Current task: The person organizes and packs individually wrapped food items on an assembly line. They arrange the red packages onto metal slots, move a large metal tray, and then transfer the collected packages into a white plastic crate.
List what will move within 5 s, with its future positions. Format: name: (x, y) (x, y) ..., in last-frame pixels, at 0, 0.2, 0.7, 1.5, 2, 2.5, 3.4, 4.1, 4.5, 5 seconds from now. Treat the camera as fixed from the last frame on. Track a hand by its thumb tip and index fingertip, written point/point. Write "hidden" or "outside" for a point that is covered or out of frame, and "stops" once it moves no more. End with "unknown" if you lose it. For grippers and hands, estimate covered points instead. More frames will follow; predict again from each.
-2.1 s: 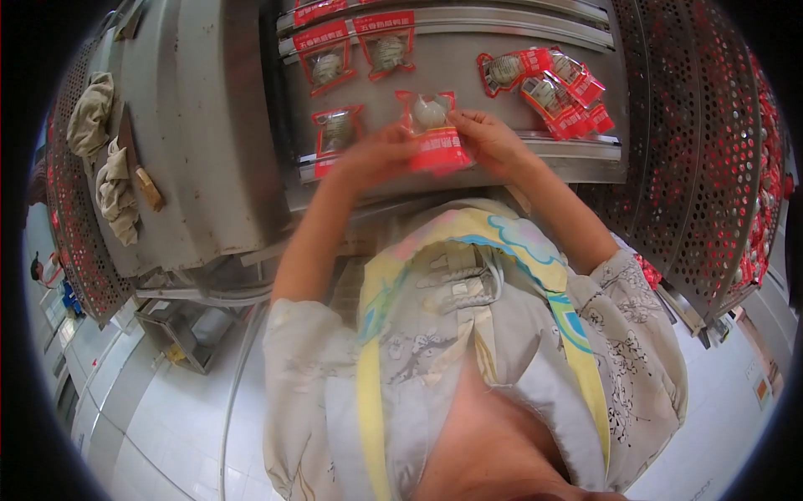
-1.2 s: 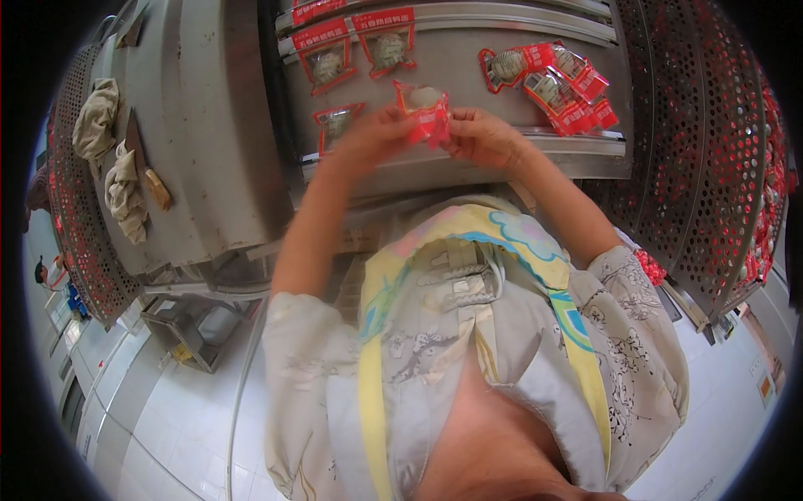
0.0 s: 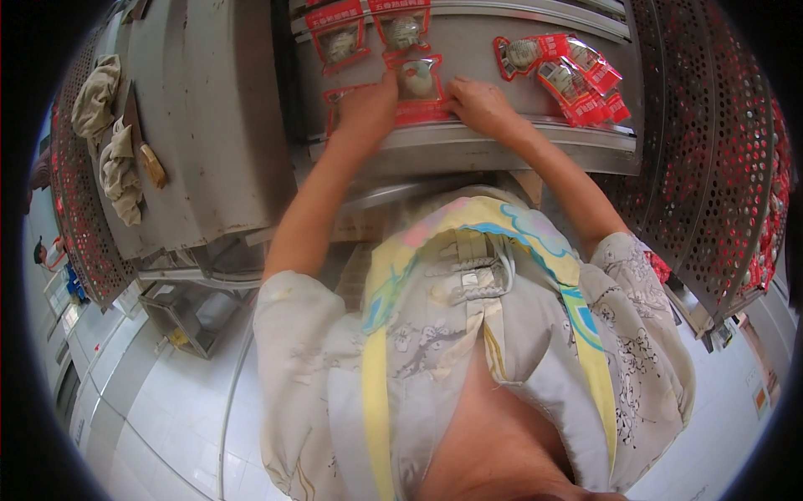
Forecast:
red egg packet: (418, 88) (421, 91) (419, 90) (413, 102) (403, 104) stops
red egg packet: (527, 53) (527, 53) (527, 53) (524, 54) (485, 79) (482, 83) (475, 86) (475, 100) (479, 98) (480, 96)
red egg packet: (568, 90) (568, 90) (568, 90) (568, 90) (568, 90) (568, 90) (568, 90) (568, 90) (568, 81) (523, 30)
left hand: (386, 113)/(388, 77) (385, 114)/(393, 79) (387, 113)/(389, 73) (408, 147)/(416, 131) (492, 87)/(500, 99) (480, 88)/(477, 93) (443, 107)/(442, 69) (453, 118)/(446, 99) (489, 143)/(493, 122) (515, 39)/(512, 24)
right hand: (446, 104)/(453, 98) (449, 110)/(455, 105) (442, 116)/(455, 106) (545, 30)/(563, 24) (498, 71)/(509, 79) (504, 86)/(501, 98) (496, 109)/(505, 106) (513, 126)/(518, 117) (565, 99)/(577, 92) (538, 31)/(525, 27)

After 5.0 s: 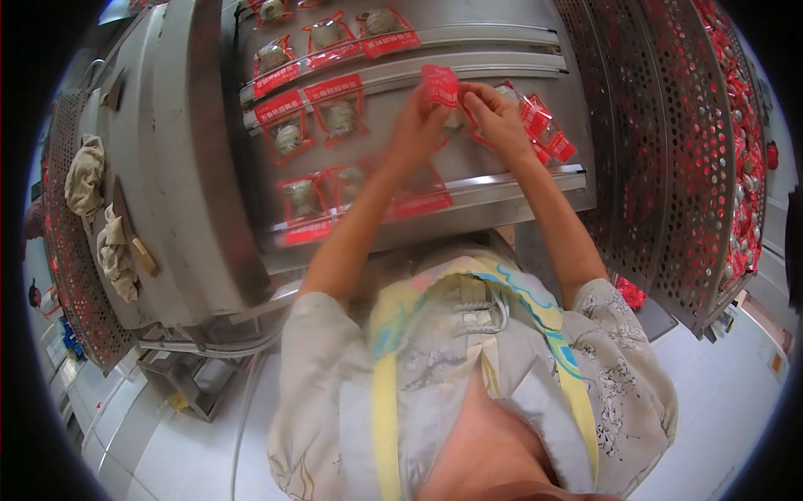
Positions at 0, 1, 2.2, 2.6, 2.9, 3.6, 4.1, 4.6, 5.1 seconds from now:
red egg packet: (444, 100) (407, 103) (399, 96) stops
red egg packet: (524, 113) (524, 113) (530, 113) (518, 90) (487, 71) (463, 100) (460, 79) stops
red egg packet: (558, 145) (558, 145) (558, 145) (558, 145) (558, 145) (558, 145) (551, 140) (544, 136) (538, 95)
left hand: (444, 107)/(441, 89) (398, 104)/(393, 102) (509, 119)/(518, 94) (495, 96)/(493, 84) (479, 82)/(471, 68) (438, 97)/(444, 100) (472, 109)/(471, 85) (514, 135)/(510, 115) (536, 112)/(524, 93)
right hand: (465, 93)/(454, 89) (430, 89)/(432, 98) (519, 77)/(513, 80) (511, 95)/(504, 87) (487, 81)/(482, 79) (475, 87)/(479, 100) (485, 79)/(480, 84) (550, 139)/(549, 152) (552, 101)/(550, 93)

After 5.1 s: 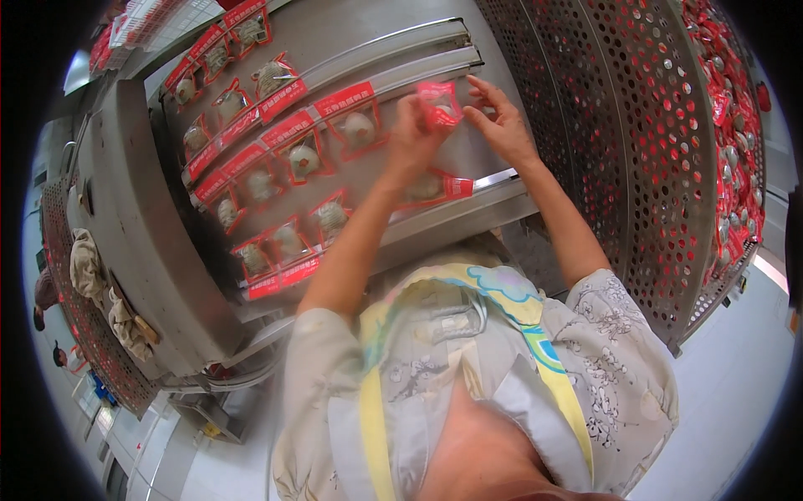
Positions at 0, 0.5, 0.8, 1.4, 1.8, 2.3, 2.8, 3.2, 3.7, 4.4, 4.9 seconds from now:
red egg packet: (438, 108) (433, 118) (430, 113) (418, 98) stops
red egg packet: (434, 188) (434, 188) (434, 188) (431, 181) (431, 183) (421, 182) (387, 178) (394, 183) (393, 202) hidden hidden
left hand: (448, 123)/(433, 104) (408, 112)/(420, 122) (402, 111)/(413, 118) (451, 199)/(443, 166) (451, 207)/(441, 190) (418, 192)/(423, 195) (376, 201)/(360, 180) (372, 197)/(360, 181) (399, 225)/(394, 200) (404, 203)/(420, 183) (410, 198)/(424, 166)
right hand: (466, 104)/(466, 94) (444, 101)/(446, 112) (440, 95)/(450, 106) (437, 68)/(445, 58) (446, 160)/(458, 160) (437, 176)/(439, 185) (417, 184)/(424, 179) (423, 188)/(431, 182) (441, 199)/(448, 186) (454, 401)/(456, 400) (434, 414)/(438, 420)

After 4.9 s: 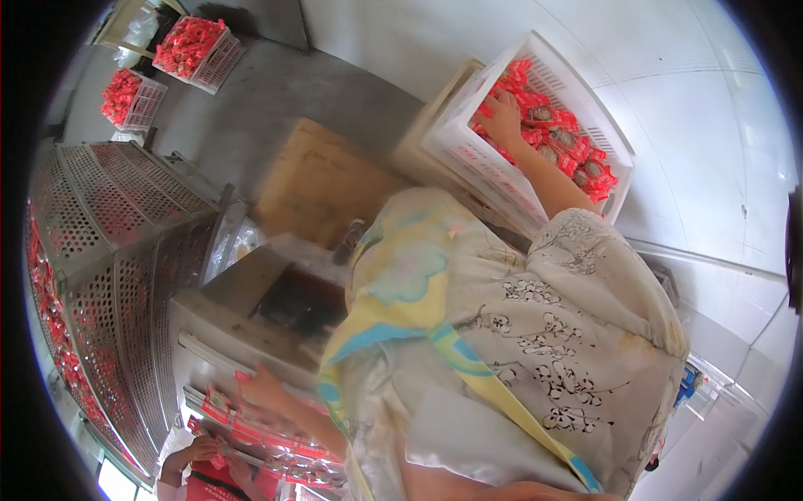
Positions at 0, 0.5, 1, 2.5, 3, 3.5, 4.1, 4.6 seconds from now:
red egg packet: (491, 113) (489, 68) (201, 315) (222, 362) (224, 357) (219, 361) (216, 379) (218, 378)
left hand: (253, 365)/(233, 378) (277, 257)/(261, 239) (203, 319)/(203, 305) (240, 365)/(236, 384) (241, 365)/(243, 377) (220, 348)/(211, 351) (252, 363)/(245, 370) (293, 388)/(289, 398)
right hand: (477, 111)/(484, 98) (490, 57)/(500, 58) (182, 300)/(191, 291) (213, 348)/(208, 340) (210, 344)/(209, 338) (212, 346)/(209, 339) (220, 358)/(217, 362) outside

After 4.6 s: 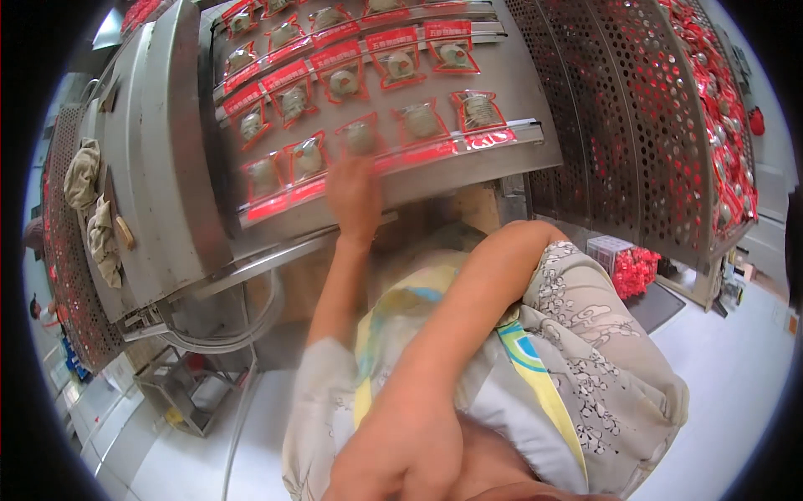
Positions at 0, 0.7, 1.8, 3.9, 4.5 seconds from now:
steel vacuum sealer lid: (148, 163) (148, 163) (148, 163) (148, 163) (135, 187)
left hand: (377, 174)/(375, 161) (304, 293)/(296, 289) (231, 376)/(174, 351) unknown

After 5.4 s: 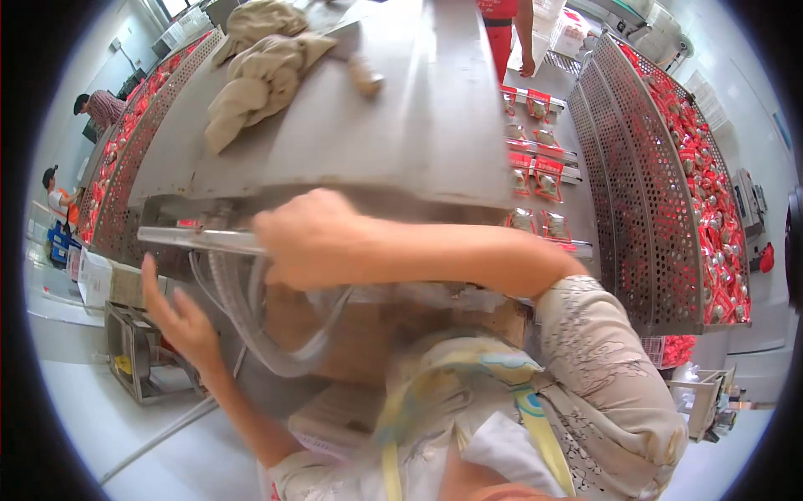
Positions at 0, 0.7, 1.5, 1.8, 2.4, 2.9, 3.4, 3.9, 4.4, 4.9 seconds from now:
steel vacuum sealer lid: (339, 113) (482, 161) (456, 165) (435, 141) stops
bunch of sealed red egg packets: hidden (239, 212) (239, 212) (239, 212) (239, 212) (247, 214) (184, 148) (119, 180) hidden hidden
left hand: (173, 290)/(151, 268) (437, 285)/(435, 284) (443, 322)/(446, 286) (262, 266)/(247, 248) (219, 214)/(201, 197) (227, 203)/(240, 194) (158, 140)/(170, 140) (109, 196)/(107, 189) (122, 194)/(124, 185) (195, 160)/(197, 148)
right hand: (273, 282)/(279, 246) (546, 299)/(552, 284) (553, 300)/(555, 287) (328, 289)/(329, 262) (259, 218)/(279, 194) (253, 194)/(266, 199) (193, 148)/(197, 141) (122, 168)/(131, 154) (162, 156)/(164, 151) (278, 170)/(301, 149)

